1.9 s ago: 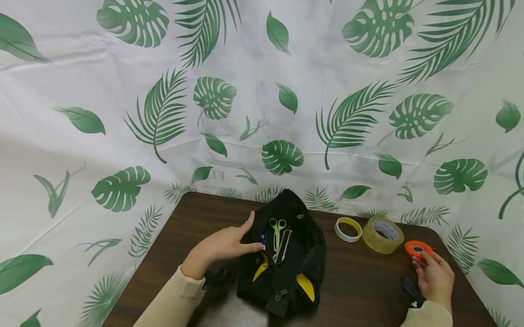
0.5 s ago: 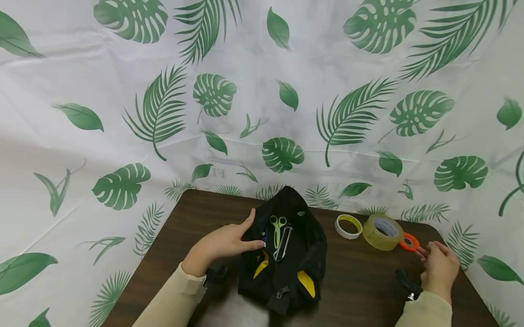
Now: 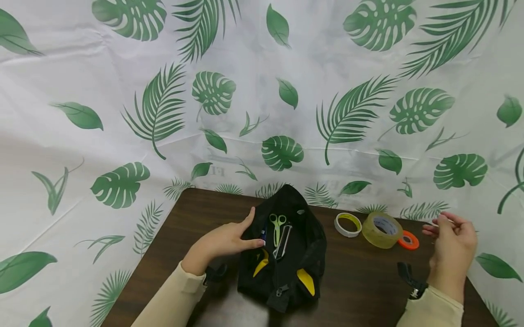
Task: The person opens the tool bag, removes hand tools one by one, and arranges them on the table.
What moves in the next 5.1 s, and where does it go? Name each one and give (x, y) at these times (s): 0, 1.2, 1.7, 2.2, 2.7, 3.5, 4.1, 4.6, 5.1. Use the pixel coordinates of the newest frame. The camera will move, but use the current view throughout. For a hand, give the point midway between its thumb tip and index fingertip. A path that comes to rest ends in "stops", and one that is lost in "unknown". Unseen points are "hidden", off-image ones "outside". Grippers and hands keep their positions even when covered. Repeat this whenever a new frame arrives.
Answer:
blue and white glue stick: (263, 234) (263, 234) (263, 234) (263, 234) (265, 233) (268, 231) (276, 228) (288, 220) (321, 223)
right hand: (443, 213) (291, 212) (271, 220) (270, 224) (268, 228) (267, 232) (274, 220) (287, 211) (319, 215)

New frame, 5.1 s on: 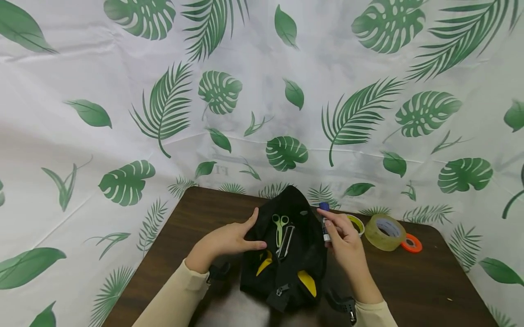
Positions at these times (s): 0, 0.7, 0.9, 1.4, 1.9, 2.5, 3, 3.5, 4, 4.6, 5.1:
blue and white glue stick: (326, 224) (357, 255) (358, 255) (356, 251) (358, 252) (357, 249) (354, 252) stops
right hand: (323, 216) (352, 248) (352, 250) (355, 254) (354, 255) (356, 254) (366, 250) (352, 240) (304, 238) (285, 225) (284, 216)

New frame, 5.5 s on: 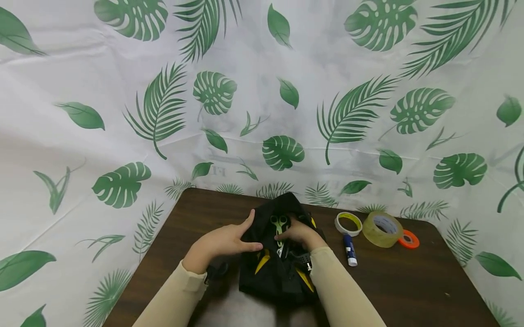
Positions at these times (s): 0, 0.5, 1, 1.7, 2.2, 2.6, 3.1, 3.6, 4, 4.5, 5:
light green scissors: (279, 231) (278, 231) (279, 231) (280, 236) (277, 231) (281, 220) (294, 223) (315, 239) (341, 249) (380, 265) (375, 267)
right hand: (284, 222) (282, 224) (283, 225) (285, 228) (278, 223) (282, 216) (295, 221) (317, 235) (342, 246) (379, 260) (380, 268)

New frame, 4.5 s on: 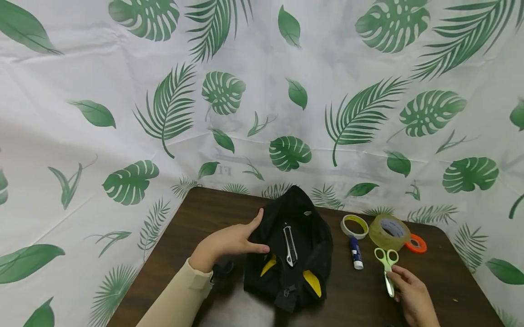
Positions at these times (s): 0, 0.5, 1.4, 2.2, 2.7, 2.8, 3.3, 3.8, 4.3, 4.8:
right hand: (386, 264) (387, 272) (385, 271) (381, 257) (339, 241) (334, 237) (308, 220) (289, 214) (289, 228) (290, 237)

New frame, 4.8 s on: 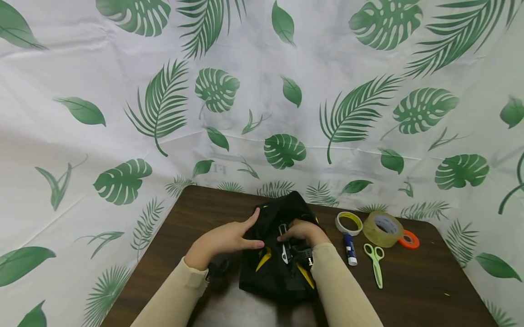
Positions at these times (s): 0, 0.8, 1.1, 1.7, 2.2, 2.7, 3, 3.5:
black and silver utility knife: (285, 243) (283, 240) (285, 239) (288, 228) (306, 219) (346, 227) (374, 241) (406, 266)
right hand: (286, 235) (284, 238) (287, 234) (285, 222) (299, 208) (343, 223) (372, 238) (408, 269)

